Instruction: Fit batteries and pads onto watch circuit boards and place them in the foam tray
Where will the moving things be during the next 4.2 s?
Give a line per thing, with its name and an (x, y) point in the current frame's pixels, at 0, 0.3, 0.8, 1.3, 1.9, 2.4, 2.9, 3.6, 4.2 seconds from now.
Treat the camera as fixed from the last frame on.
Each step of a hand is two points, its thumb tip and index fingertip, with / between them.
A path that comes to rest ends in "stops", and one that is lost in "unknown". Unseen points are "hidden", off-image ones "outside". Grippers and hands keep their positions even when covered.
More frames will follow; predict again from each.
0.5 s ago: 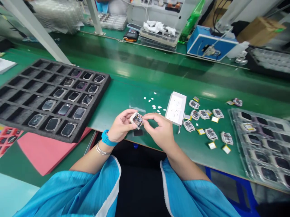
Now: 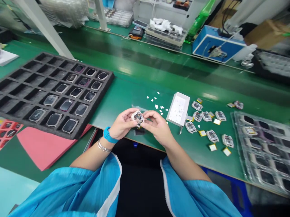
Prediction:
silver watch case with battery: (138, 118) (139, 119) (140, 122) (143, 126) (136, 124) (136, 123) (138, 124) stops
left hand: (139, 123)/(139, 111) (140, 126)/(140, 113) (139, 123)/(142, 115) (144, 127)/(147, 120) (140, 121)/(139, 119) (139, 120)/(139, 117) (142, 121)/(140, 119) (143, 122)/(141, 120) (145, 124)/(145, 121)
right hand: (141, 123)/(144, 119) (139, 127)/(143, 119) (151, 127)/(150, 120) (146, 119)/(141, 116) (145, 129)/(143, 130) (145, 133)/(144, 136) (143, 124)/(146, 124) (145, 132)/(145, 134) (139, 127)/(145, 126)

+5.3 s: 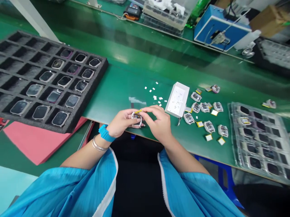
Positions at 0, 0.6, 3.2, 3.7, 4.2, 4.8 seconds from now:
purple watch case with battery: (216, 89) (216, 89) (224, 73) (240, 78) (175, 85) (171, 90)
left hand: (142, 120)/(144, 113) (138, 114)/(141, 107) unknown
right hand: (141, 112)/(139, 113) (135, 119)/(135, 106) (212, 73)/(217, 74) (164, 88)/(175, 78) (164, 93)/(170, 83) (163, 95)/(170, 85)

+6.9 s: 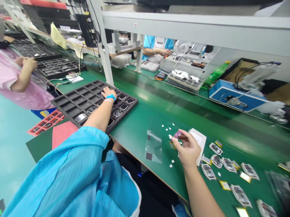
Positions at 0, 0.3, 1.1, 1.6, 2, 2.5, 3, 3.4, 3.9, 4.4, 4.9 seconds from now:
purple watch case with battery: (177, 135) (172, 138) (156, 142) (157, 143) (157, 142) (153, 140) (157, 145) (156, 144) (160, 154) (157, 150) (142, 133)
right hand: (171, 137)/(178, 130) (166, 141)/(172, 133) (161, 147)/(157, 146) (159, 149)/(156, 147) (160, 148)/(156, 147) (180, 146)/(178, 145) (160, 148)/(161, 142) (166, 158)/(164, 152) (167, 149)/(163, 146) (160, 143)/(157, 139) (152, 136)/(151, 136)

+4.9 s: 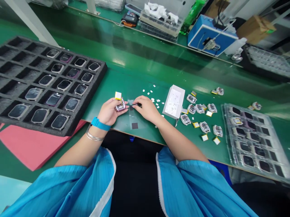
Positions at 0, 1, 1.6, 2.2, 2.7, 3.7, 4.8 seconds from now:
purple watch case with battery: (120, 105) (130, 107) (131, 109) (131, 109) (134, 112) (132, 110) (26, 62)
left hand: (123, 102)/(123, 100) (135, 102)/(134, 99) (137, 105)/(134, 102) (136, 106)/(135, 103) (139, 108)/(138, 105) (134, 110)/(138, 104) (51, 72)/(42, 62)
right hand: (133, 105)/(132, 105) (135, 106)/(139, 106) (137, 106)/(140, 106) (136, 109)/(137, 110) (139, 105)/(139, 105) (134, 113)/(137, 102) (135, 111)/(132, 107)

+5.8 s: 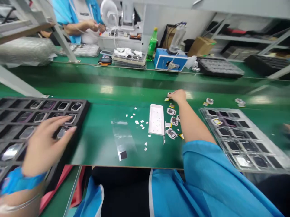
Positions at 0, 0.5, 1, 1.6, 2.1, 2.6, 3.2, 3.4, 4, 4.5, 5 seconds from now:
silver watch case with battery: (171, 95) (128, 143) (117, 152) (124, 148) (128, 151) (125, 146) (128, 157) (126, 154) (114, 150) (115, 151) (117, 144)
left hand: (81, 130)/(80, 121) (132, 150)/(130, 130) (125, 162)/(119, 145) (127, 154)/(122, 138) (130, 159)/(127, 142) (128, 154)/(125, 139) (128, 157)/(133, 147) (129, 152)/(131, 147) (115, 146)/(118, 142) (117, 148)/(119, 145) (121, 141)/(122, 138)
right hand: (169, 95)/(172, 96) (127, 150)/(127, 135) (124, 156)/(121, 156) (155, 134)/(150, 134) (134, 148)/(132, 150) (130, 150)/(129, 144) (131, 147)/(126, 145) (128, 145)/(124, 143) (125, 152)/(125, 153) (123, 156)/(124, 159) (132, 167)/(134, 169)

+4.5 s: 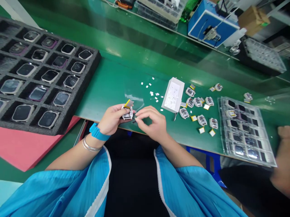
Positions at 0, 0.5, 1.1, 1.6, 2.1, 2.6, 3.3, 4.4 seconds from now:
silver watch case with battery: (128, 113) (131, 107) (121, 112) (122, 112) (127, 118) (127, 116) (132, 117) (19, 90)
small black adhesive pad: hidden (136, 121) (127, 116) (135, 117) (131, 116) hidden hidden hidden
left hand: (133, 110)/(133, 109) (137, 105)/(137, 104) (125, 108)/(125, 105) (127, 109)/(127, 105) (134, 113)/(136, 109) (134, 112)/(134, 109) (138, 115)/(139, 110) (12, 85)/(19, 77)
right hand: (138, 119)/(139, 122) (148, 130)/(150, 132) (128, 116)/(129, 116) (134, 122)/(135, 124) (130, 118)/(136, 113) (133, 116)/(134, 116) (136, 113)/(134, 115) (133, 124)/(130, 109)

